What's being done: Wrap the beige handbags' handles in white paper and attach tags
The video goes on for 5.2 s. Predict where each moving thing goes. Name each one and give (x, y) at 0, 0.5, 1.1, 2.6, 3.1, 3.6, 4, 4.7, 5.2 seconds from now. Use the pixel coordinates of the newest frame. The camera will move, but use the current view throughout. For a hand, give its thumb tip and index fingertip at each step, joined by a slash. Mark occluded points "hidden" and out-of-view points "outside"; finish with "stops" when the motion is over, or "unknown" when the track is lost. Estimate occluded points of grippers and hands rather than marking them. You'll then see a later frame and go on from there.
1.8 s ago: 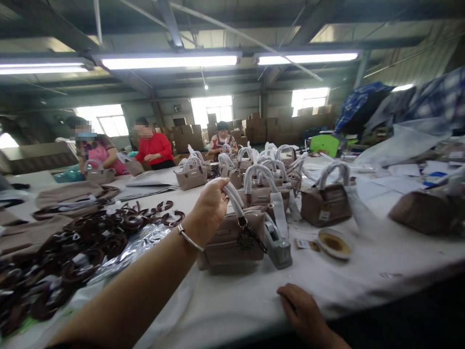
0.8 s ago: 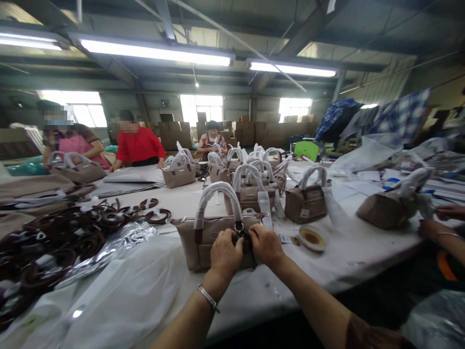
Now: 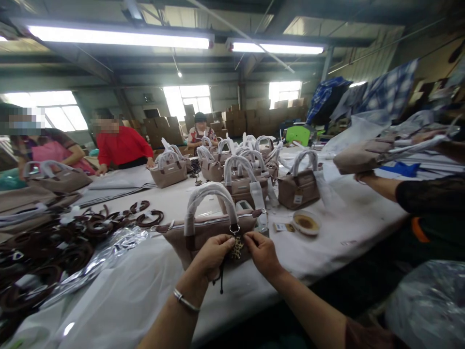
beige handbag with charm: (209, 240) (214, 235) (216, 230) hidden hidden (220, 232) (210, 243) (213, 238) (214, 236)
white wrapping paper sheet: hidden hidden hidden hidden hidden (444, 268) (281, 309) (236, 299) (228, 264)
right hand: (247, 237)/(243, 239) (236, 252)/(237, 256) (272, 251)/(272, 259) (440, 253)/(418, 245) outside outside (258, 256)/(262, 264) (242, 252)/(242, 254) (240, 240)/(239, 240)

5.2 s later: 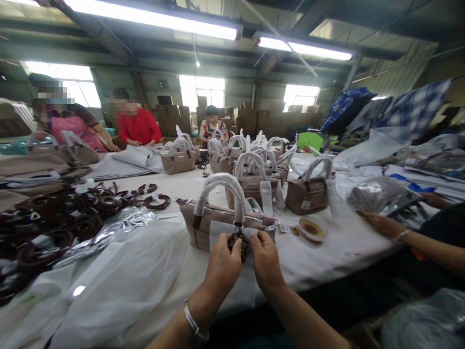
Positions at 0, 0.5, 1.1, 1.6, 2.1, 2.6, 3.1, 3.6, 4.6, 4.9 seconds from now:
white wrapping paper sheet: (236, 254) (235, 257) (244, 287) (246, 283) (244, 282) (239, 283) (246, 289) (247, 288) (239, 284) (237, 284)
left hand: (239, 240)/(237, 243) (230, 243)/(228, 237) (238, 247)/(243, 252) (245, 251)/(246, 252) (248, 249)/(247, 250) (250, 246)/(246, 246) (245, 251)/(241, 249) (246, 247)/(240, 248) (242, 252)/(240, 245) (245, 255)/(241, 248)
right hand: (251, 232)/(248, 233) (239, 236)/(248, 225) (241, 240)/(246, 228) (248, 245)/(247, 245) (250, 250)/(253, 258) (249, 255)/(252, 263) (250, 254)/(248, 258) (248, 244)/(249, 251) (248, 256)/(240, 258) (250, 266)/(239, 263)

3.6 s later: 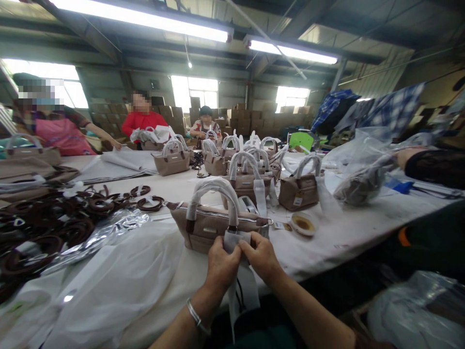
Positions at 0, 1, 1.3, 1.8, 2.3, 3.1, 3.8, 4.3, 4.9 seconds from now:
white wrapping paper sheet: (242, 281) (235, 278) (233, 278) (233, 281) (232, 272) (233, 271) (226, 281) stops
left hand: (241, 243)/(235, 244) (237, 248)/(235, 241) (240, 250)/(236, 243) (234, 245)/(236, 246) (233, 240)/(231, 243) (234, 241)/(232, 242) (232, 242)/(232, 242) stops
right hand: (242, 240)/(244, 247) (243, 251)/(235, 254) (245, 260)/(234, 258) (234, 238)/(239, 244) (279, 223)/(276, 228) (269, 234)/(267, 238) (229, 243)/(229, 247) (234, 239)/(235, 245) (229, 239)/(230, 245)

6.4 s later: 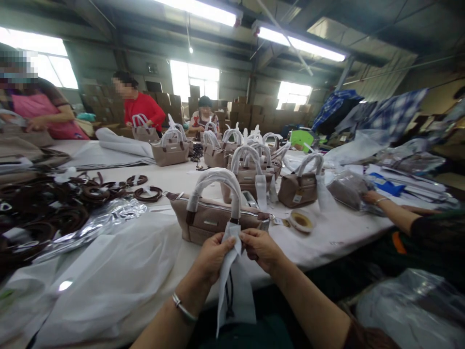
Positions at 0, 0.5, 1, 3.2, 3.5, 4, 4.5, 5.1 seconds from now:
white wrapping paper sheet: (234, 275) (233, 273) (236, 273) (230, 257) (230, 256) (230, 255) (229, 256) (231, 251)
left hand: (238, 238)/(237, 239) (233, 241)/(234, 244) (239, 267)/(240, 271) (236, 263)/(232, 266) (237, 262)/(234, 265) (235, 262)/(235, 265) (230, 270)/(233, 274) (231, 269)/(235, 271)
right hand: (240, 233)/(241, 239) (240, 265)/(240, 268) (245, 271)/(245, 272) (265, 213)/(265, 219) (271, 228)/(268, 231) (264, 250)/(263, 256) (228, 265)/(228, 271) (223, 260)/(233, 269)

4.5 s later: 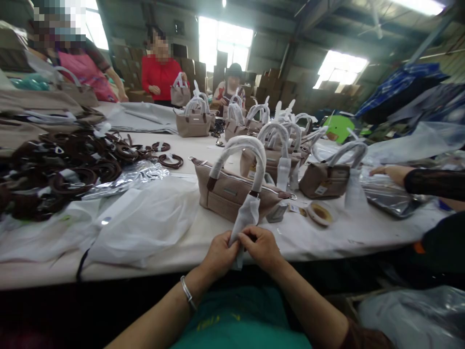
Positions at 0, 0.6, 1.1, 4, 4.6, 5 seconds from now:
white wrapping paper sheet: (243, 228) (245, 224) (243, 224) (263, 208) stops
brown barcode hang tag: (298, 209) (298, 209) (298, 209) (324, 214) (260, 219) (227, 235)
right hand: (241, 235)/(240, 241) (237, 230)/(245, 240) (242, 234)/(245, 239) (328, 217)/(324, 213) (265, 217)/(263, 219) (234, 240)/(235, 218)

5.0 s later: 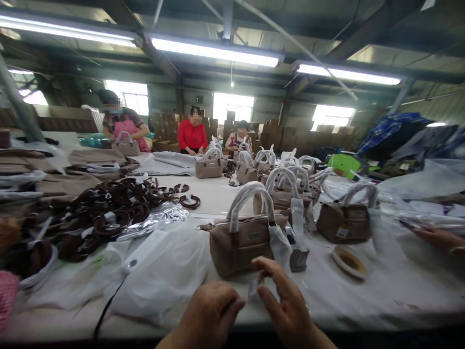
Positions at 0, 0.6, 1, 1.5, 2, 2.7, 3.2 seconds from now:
beige handbag with charm: (244, 244) (244, 244) (245, 249) (247, 249) (252, 240) (254, 240) (249, 236)
brown barcode hang tag: (256, 283) (262, 279) (265, 277) (269, 275) (252, 264) (257, 289) (251, 282)
left hand: (239, 300)/(235, 315) (225, 255)/(229, 247) (232, 226)/(235, 222) (230, 229)/(234, 233) (244, 259)/(245, 266) (251, 264)/(250, 269) (248, 256)/(247, 262)
right hand: (262, 289)/(261, 263) (247, 252)/(245, 252) (251, 226)/(246, 227) (245, 231)/(235, 231) (245, 244)/(243, 248) (247, 243)/(247, 247) (249, 253)/(246, 257)

